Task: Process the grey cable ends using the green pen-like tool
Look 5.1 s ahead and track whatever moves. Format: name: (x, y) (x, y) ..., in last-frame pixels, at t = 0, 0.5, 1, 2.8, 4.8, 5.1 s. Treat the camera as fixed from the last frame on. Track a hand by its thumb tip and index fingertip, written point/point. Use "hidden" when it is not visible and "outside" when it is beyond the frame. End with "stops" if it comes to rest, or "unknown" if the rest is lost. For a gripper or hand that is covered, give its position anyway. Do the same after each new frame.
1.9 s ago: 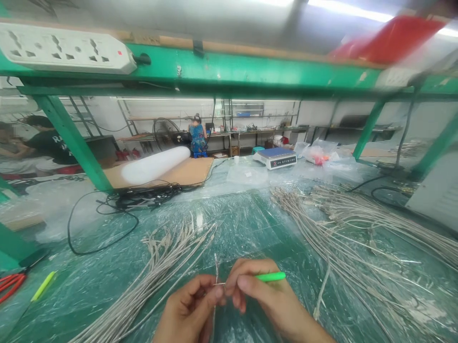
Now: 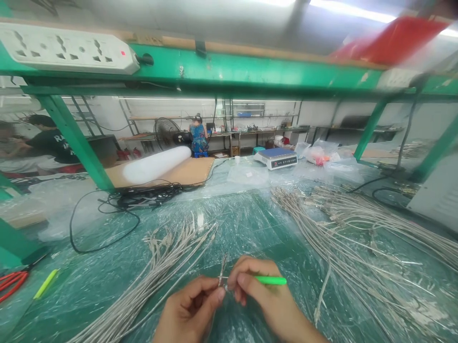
green pen-like tool: (260, 280) (261, 280) (264, 283) (259, 302) (257, 278) (255, 282)
right hand: (236, 275)/(231, 292) (237, 276)/(231, 295) (240, 284)/(232, 304) (236, 286)/(227, 293) (233, 270)/(226, 273) (228, 281)/(228, 283)

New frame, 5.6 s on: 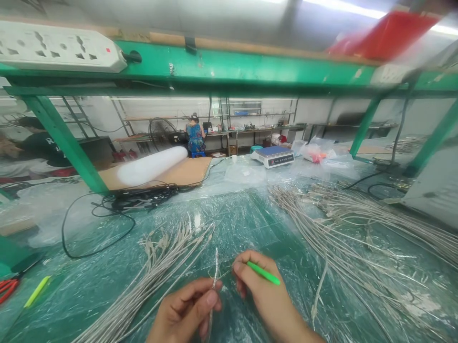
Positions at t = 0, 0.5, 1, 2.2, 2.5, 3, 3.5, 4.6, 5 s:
green pen-like tool: (258, 270) (265, 288) (256, 289) (253, 294) (254, 288) (255, 279) (253, 291) (249, 302) (239, 325)
right hand: (233, 262)/(238, 279) (244, 269)/(219, 280) (232, 276)/(216, 289) (231, 296)/(214, 317) (241, 291)/(227, 318) (235, 270)/(224, 292) (229, 280)/(219, 300) (226, 292)/(216, 310) (214, 322)/(196, 332)

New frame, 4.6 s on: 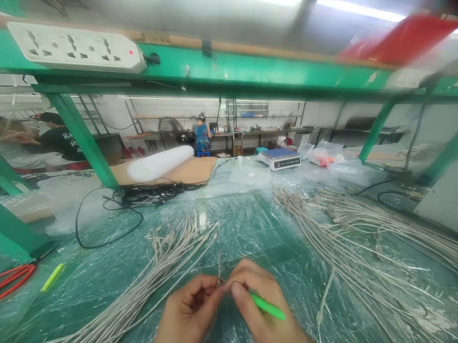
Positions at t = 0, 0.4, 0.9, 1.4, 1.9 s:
green pen-like tool: (256, 301) (247, 322) (270, 311) (255, 301) (256, 301)
left hand: (227, 286)/(226, 293) (226, 298)/(226, 298) (229, 295)/(230, 299) (224, 282)/(221, 287) (226, 284)/(222, 286)
right hand: (234, 289)/(224, 306) (223, 318)/(206, 325) (248, 301)/(229, 318) (232, 290)/(221, 304) (235, 289)/(224, 304)

